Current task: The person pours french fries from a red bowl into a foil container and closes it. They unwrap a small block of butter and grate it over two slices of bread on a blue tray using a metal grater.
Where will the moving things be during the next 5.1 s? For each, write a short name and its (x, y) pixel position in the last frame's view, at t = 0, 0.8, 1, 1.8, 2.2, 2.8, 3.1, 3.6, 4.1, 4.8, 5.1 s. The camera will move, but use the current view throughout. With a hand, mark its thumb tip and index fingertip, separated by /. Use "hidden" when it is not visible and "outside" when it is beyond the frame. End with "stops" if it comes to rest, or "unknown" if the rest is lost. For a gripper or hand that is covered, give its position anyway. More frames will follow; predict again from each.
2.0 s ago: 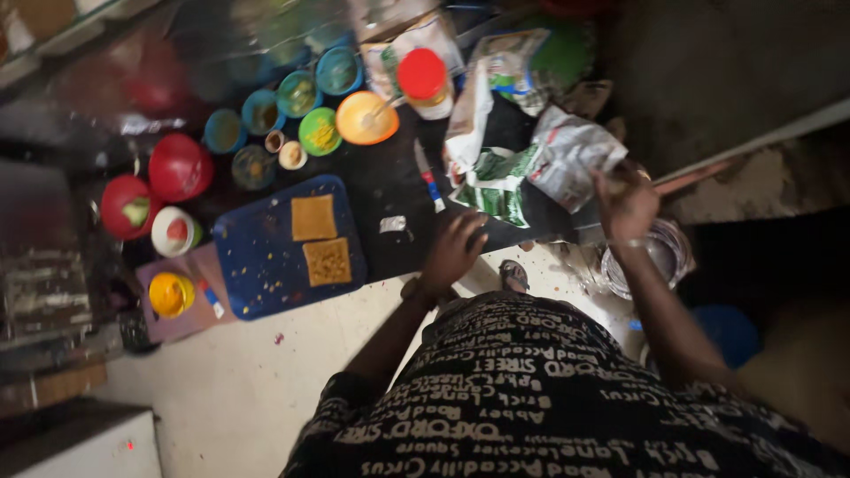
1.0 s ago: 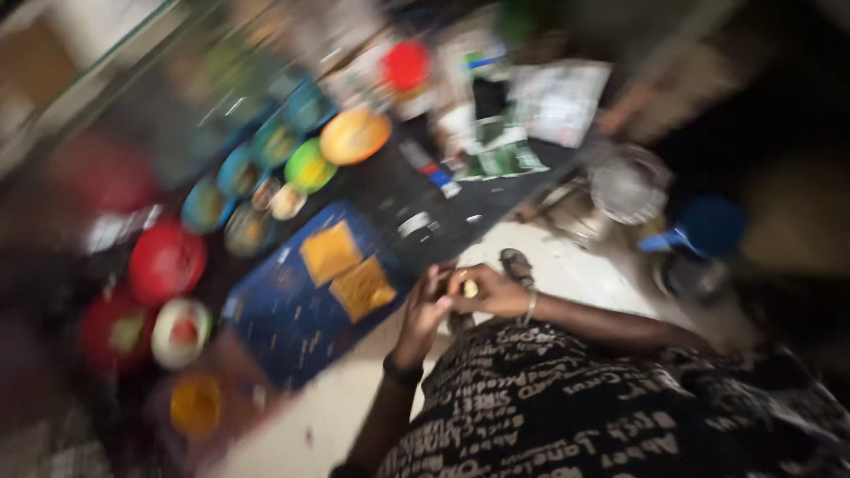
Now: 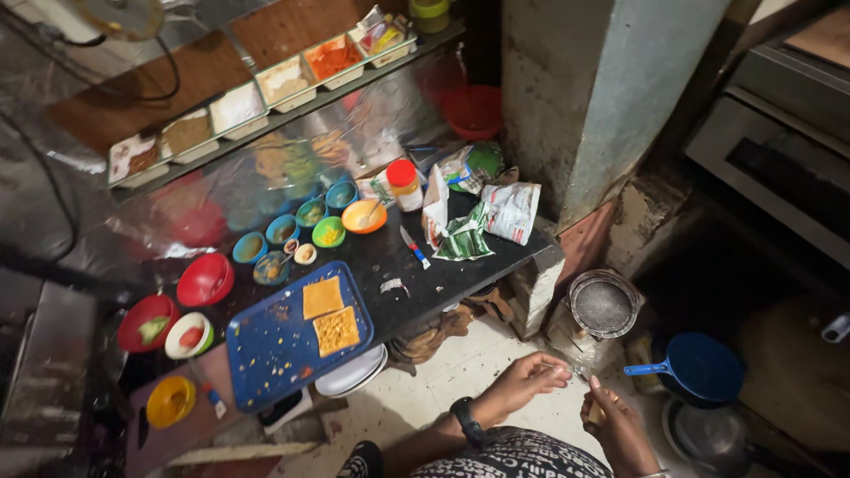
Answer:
small butter block: (595, 413) (579, 401) (579, 409) hidden hidden hidden hidden hidden hidden hidden hidden
large red bowl: (474, 112) (474, 112) (474, 112) (474, 112) (496, 127) (480, 200) (505, 249) (527, 276) (529, 218) (476, 142) (473, 143)
blue-edged food packet: (458, 169) (458, 169) (458, 169) (458, 169) (458, 169) (458, 169) (458, 169) (463, 210) (459, 203) (468, 190) (468, 190)
white pouch with green label: (376, 187) (376, 187) (376, 187) (376, 187) (376, 187) (376, 187) (376, 187) (376, 187) (376, 187) (403, 209) (405, 209)
left hand: (556, 370)/(564, 369) (528, 355)/(534, 362) (519, 363)/(522, 369) (448, 340)/(446, 335) (439, 354)/(436, 349) (405, 315)/(403, 312) (451, 287)/(449, 275) (498, 238)/(488, 231) (487, 284)/(488, 277) (420, 248)/(422, 239) (427, 257)/(422, 246)
right hand: (596, 384)/(589, 403) (574, 378)/(573, 392) (571, 382)/(575, 400) (521, 283)/(525, 302) (528, 155)/(521, 179) (553, 291)/(548, 320) (590, 348)/(588, 379) (617, 386)/(612, 413) (619, 334)/(615, 361) (528, 196)/(522, 213) (528, 201)/(525, 222)

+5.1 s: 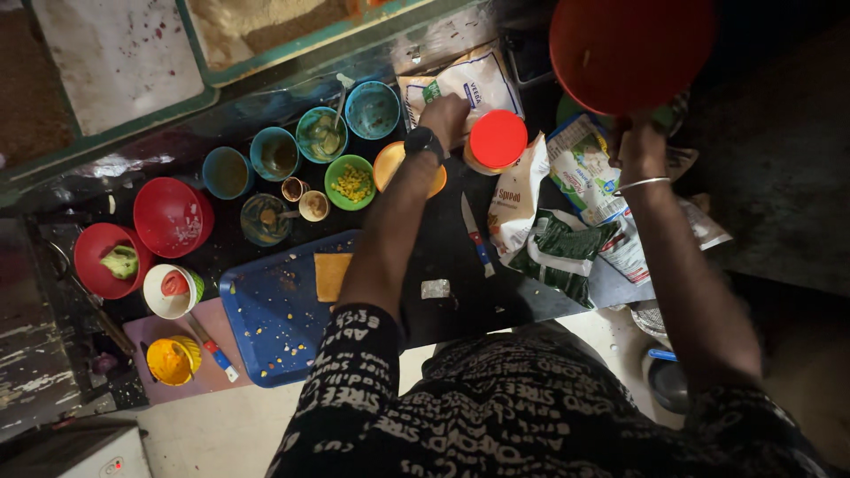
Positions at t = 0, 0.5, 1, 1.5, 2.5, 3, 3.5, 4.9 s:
small butter block: hidden hidden hidden hidden hidden (543, 306) (531, 380) hidden
large red bowl: (632, 48) (644, 44) (615, 35) (631, 5) hidden hidden hidden (631, 74)
white pouch with green label: (462, 96) (465, 88) (471, 53) (452, 109) stops
left hand: (468, 130)/(464, 111) (474, 114)/(475, 105) (446, 58)/(443, 37) (465, 178)/(473, 158) (498, 278)/(502, 248) (529, 336)/(527, 309) (507, 396)/(514, 383) (516, 348)/(524, 330)
right hand: (640, 95)/(618, 126) (651, 98)/(631, 124) (626, 74)/(604, 105) (685, 49)/(672, 71) (540, 211)/(543, 216) (543, 308)/(546, 284) (520, 378)/(533, 363) outside

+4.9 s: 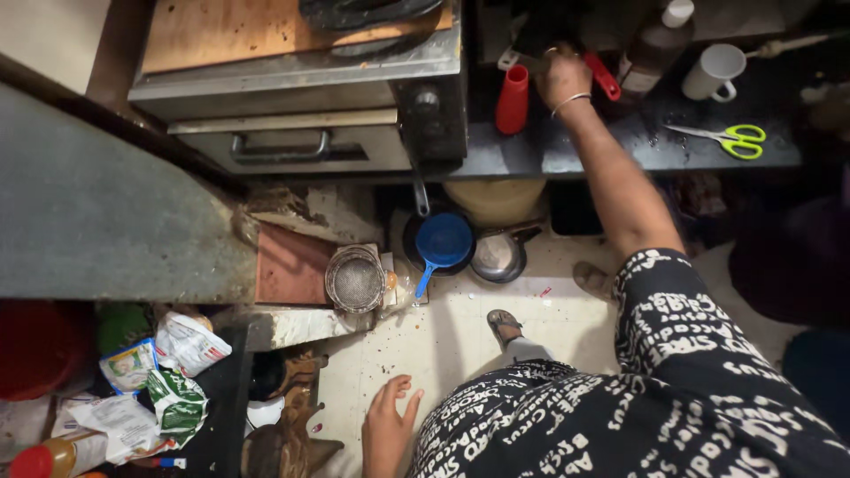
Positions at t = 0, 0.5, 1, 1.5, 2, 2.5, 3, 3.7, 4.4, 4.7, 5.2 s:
small butter block: hidden hidden hidden hidden hidden hidden (521, 142) (476, 254) (375, 368) (361, 437) (341, 461)
red-handled metal utensil: (584, 64) (577, 83) (569, 75) (560, 65) (554, 102) (548, 120) (544, 110) hidden hidden hidden hidden
left hand: (419, 395)/(406, 380) (430, 393)/(414, 372) (433, 376)/(418, 355) (438, 376)/(423, 354) (437, 375)/(423, 352) (419, 373)/(407, 351) (414, 355)/(407, 332) (470, 293)/(457, 277) (389, 380)/(355, 382) (377, 440)/(345, 452) (354, 460)/outside
right hand: (529, 61)/(539, 49) (530, 68)/(528, 63) (578, 19)/(588, 17) (544, 79)/(557, 81) (542, 125)/(556, 130) (507, 91)/(522, 91) (503, 115)/(513, 110) (476, 259)/(467, 248) (387, 368)/(368, 359) (374, 437)/(352, 430) (353, 457)/(338, 455)

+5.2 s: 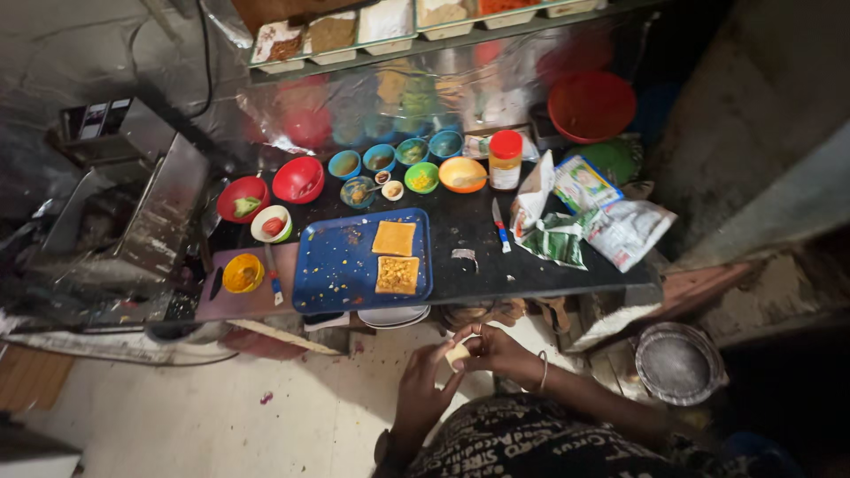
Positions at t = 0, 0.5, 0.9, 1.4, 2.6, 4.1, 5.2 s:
small butter block: (457, 355) (470, 302) (461, 296) (320, 317) (306, 312) hidden (292, 288)
left hand: (461, 369)/(449, 342) (476, 341)/(462, 308) (478, 342)/(461, 309) (347, 339)/(322, 321) (324, 345)/(317, 324) (461, 265)/(464, 253) (455, 317)/(461, 301)
right hand: (459, 365)/(454, 345) (473, 336)/(468, 334) (482, 339)/(474, 338) (484, 331)/(481, 332) (448, 331)/(451, 329) (618, 312)/(629, 309) (626, 309)/(646, 312)

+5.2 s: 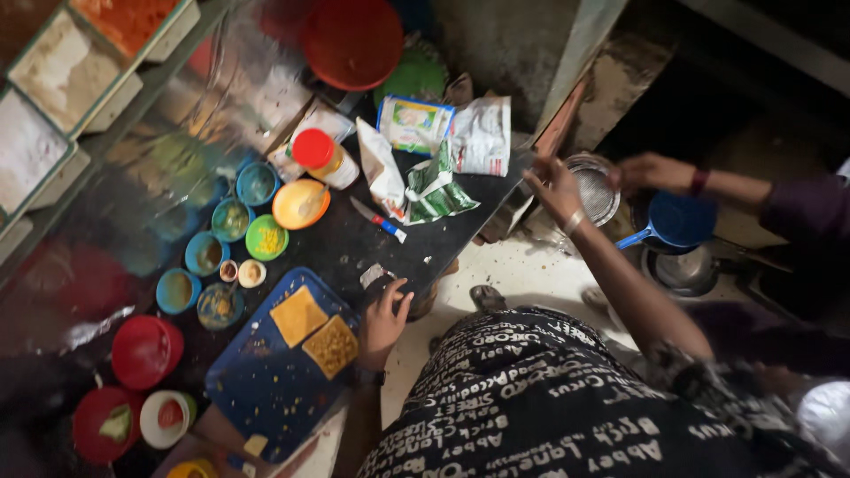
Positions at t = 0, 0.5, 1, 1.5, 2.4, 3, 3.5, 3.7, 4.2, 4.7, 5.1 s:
large red bowl: (352, 40) (352, 40) (352, 40) (352, 40) (352, 40) (352, 40) (352, 40) (408, 72) (472, 131) (515, 268) (471, 232)
flat metal grater: hidden hidden hidden hidden hidden hidden (447, 246) (428, 306) (428, 369) (376, 380) (354, 406)
silver and red sauce pouch: (481, 135) (455, 153) (453, 190) (464, 212) (467, 214) (476, 205) (474, 183) stops
left hand: (411, 295)/(404, 279) (432, 320)/(413, 293) (461, 247)/(437, 238) (466, 248)/(459, 241) (477, 265)/(456, 259) (481, 236)/(472, 230) (438, 255)/(429, 244) (423, 312)/(417, 304) (417, 375)/(409, 364) (368, 385)/(363, 374) (345, 412)/(341, 400)
right hand: (521, 171)/(534, 159) (463, 173)/(463, 155) (465, 240)/(455, 227) (475, 160)/(479, 163) (433, 97)/(441, 96) (488, 92)/(499, 99) (474, 211)/(473, 207) (443, 84)/(455, 78) (519, 108)/(522, 92) (532, 284)/(542, 292) (467, 223)/(474, 221)

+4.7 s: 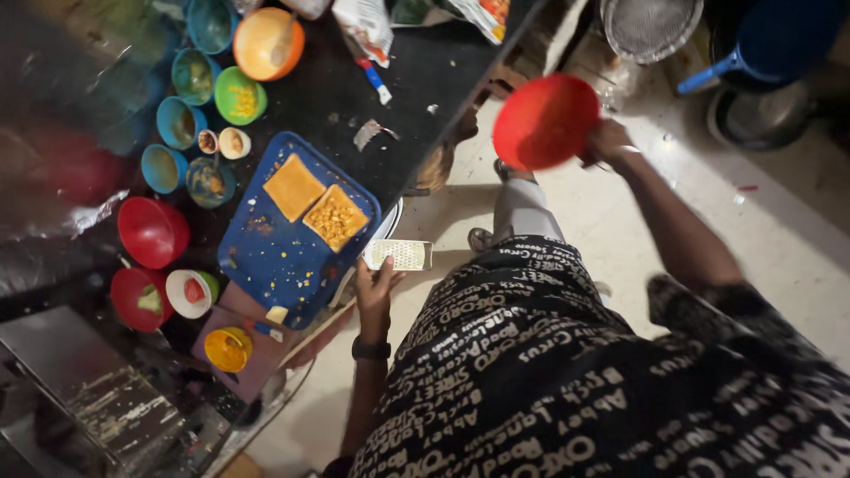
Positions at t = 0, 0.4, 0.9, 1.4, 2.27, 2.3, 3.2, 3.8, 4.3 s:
large red bowl: (546, 122) (491, 80) (440, 156) (435, 154) (435, 154) (435, 154) (435, 154) hidden hidden
flat metal grater: (397, 255) (377, 279) (387, 277) (424, 238) (440, 232) (441, 232) (407, 306) (420, 357) (441, 384)
left hand: (389, 260)/(384, 250) (369, 285)/(364, 274) (382, 283)/(376, 274) (416, 246)/(403, 237) (441, 255)/(421, 250) (443, 254)/(424, 252) (421, 322)/(399, 326) (431, 368)/(436, 371) (445, 399)/(451, 389)
right hand: (564, 150)/(576, 158) (490, 79)/(499, 76) (433, 138)/(449, 141) (464, 177)/(460, 188) (456, 223)/(444, 209) (457, 224)/(446, 208) (418, 295)/(402, 297) (417, 348)/(413, 354) (438, 383)/(427, 379)

